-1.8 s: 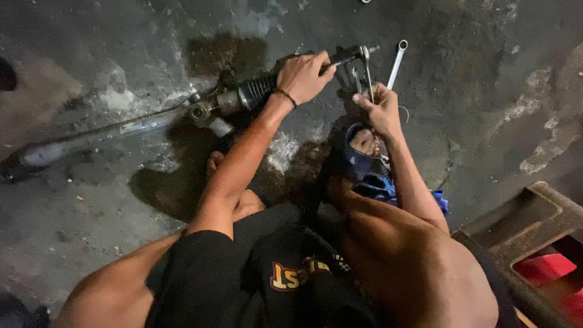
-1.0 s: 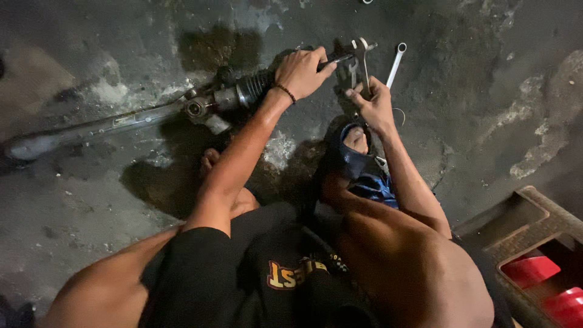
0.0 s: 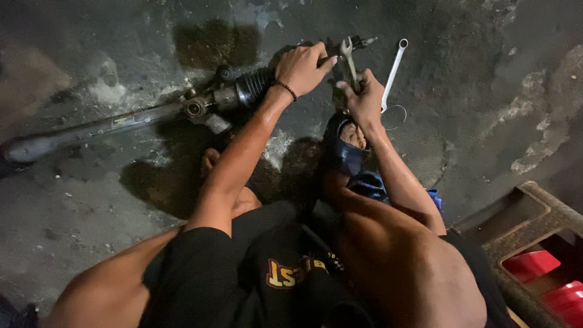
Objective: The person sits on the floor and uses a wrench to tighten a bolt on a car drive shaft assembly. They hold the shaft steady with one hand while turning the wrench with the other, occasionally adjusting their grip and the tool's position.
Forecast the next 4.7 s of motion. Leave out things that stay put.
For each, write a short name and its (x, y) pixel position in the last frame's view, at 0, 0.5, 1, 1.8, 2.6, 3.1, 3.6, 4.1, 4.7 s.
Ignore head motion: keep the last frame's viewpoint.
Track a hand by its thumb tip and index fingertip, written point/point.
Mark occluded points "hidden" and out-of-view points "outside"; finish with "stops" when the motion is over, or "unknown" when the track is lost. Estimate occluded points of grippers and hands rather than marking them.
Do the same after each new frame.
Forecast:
large combination wrench: (354, 79) (348, 83) (354, 84) (352, 67) (356, 72) (355, 71) (371, 69) (440, 89) (369, 34)
small combination wrench: hidden hidden hidden (347, 100) (349, 83) (348, 85) stops
left hand: (334, 59)/(320, 60) (329, 68)/(327, 58) (334, 71)/(327, 70) (332, 72)/(328, 62) (329, 72)/(323, 67) (329, 73)/(323, 68) (327, 73)/(321, 65) stops
right hand: (341, 84)/(357, 85) (345, 90)/(353, 86) (345, 90)/(354, 90) (343, 84)/(350, 81) (344, 77)/(356, 79) (348, 78)/(361, 81) (365, 68)/(372, 62) (434, 90)/(419, 67) (376, 4)/(372, 7)

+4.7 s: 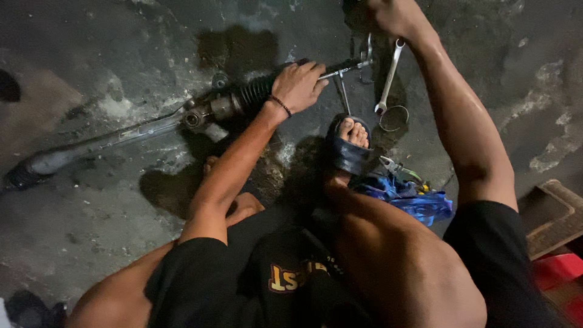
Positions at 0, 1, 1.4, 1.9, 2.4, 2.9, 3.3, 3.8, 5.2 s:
large combination wrench: (370, 33) (360, 35) (356, 36) (393, 25) (376, 42) (373, 110) (372, 118) (376, 113) (357, 38)

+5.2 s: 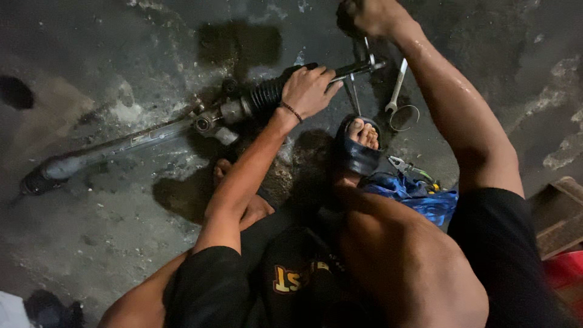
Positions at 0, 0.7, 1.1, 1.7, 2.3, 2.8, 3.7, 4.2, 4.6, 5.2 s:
large combination wrench: (365, 38) (364, 32) (399, 27) (393, 49) (372, 38) (374, 37) (378, 109) (376, 113) stops
right hand: (355, 8)/(352, 2) (357, 25)/(361, 27) (397, 8)/(396, 12) (384, 44)/(389, 60) (360, 24)/(371, 32) (365, 31)/(373, 36) (371, 128)/(371, 118) (373, 130)/(375, 117) (374, 129)/(375, 115) (371, 128)/(373, 121)

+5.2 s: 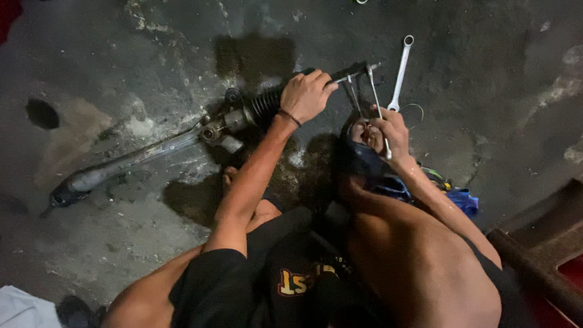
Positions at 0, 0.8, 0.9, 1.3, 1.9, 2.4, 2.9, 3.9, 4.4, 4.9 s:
large combination wrench: (379, 111) (369, 109) (369, 109) (372, 112) (370, 109) (369, 113) (391, 99) (402, 49) (395, 49) (395, 64)
left hand: (333, 83)/(324, 81) (333, 84)/(324, 82) (332, 83)/(324, 81) (333, 84)/(324, 83) (333, 84)/(324, 83) (333, 85)/(324, 83) (335, 87)/(326, 85) (337, 87)/(327, 86) (332, 91)/(337, 76) (348, 94)/(342, 84)
right hand: (372, 124)/(373, 117) (367, 95)/(368, 92) (366, 100)/(365, 93) (369, 102)/(365, 96) (368, 108)/(365, 93) (364, 117)/(366, 101) (385, 109)/(385, 102) (412, 53)/(411, 55) (409, 55)/(414, 57) (405, 63)/(407, 66)

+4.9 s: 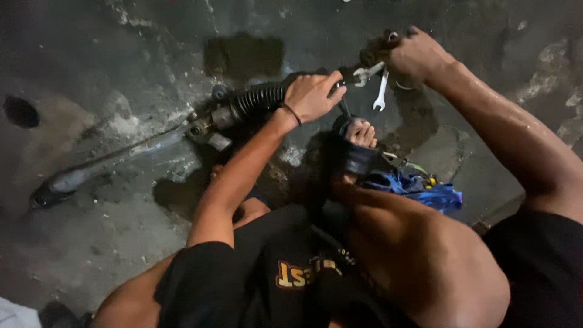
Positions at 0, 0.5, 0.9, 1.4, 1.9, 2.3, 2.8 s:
large combination wrench: (384, 63) (384, 60) (371, 55) (361, 54) (370, 46) (371, 53) (458, 67)
right hand: (395, 61)/(396, 64) (388, 63)/(380, 56) (381, 49)/(378, 45) (374, 60)/(375, 62) (375, 51)/(366, 47) (387, 55)/(377, 47) (453, 46)/(444, 41)

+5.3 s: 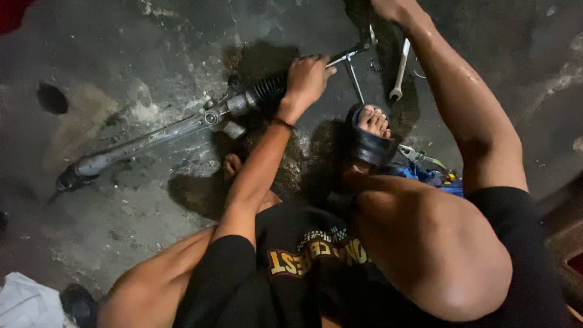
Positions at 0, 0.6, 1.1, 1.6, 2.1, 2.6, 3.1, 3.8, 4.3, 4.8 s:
large combination wrench: hidden hidden (366, 27) (370, 31) (381, 92) (431, 82) (369, 22) (372, 12) (378, 100) (420, 34)

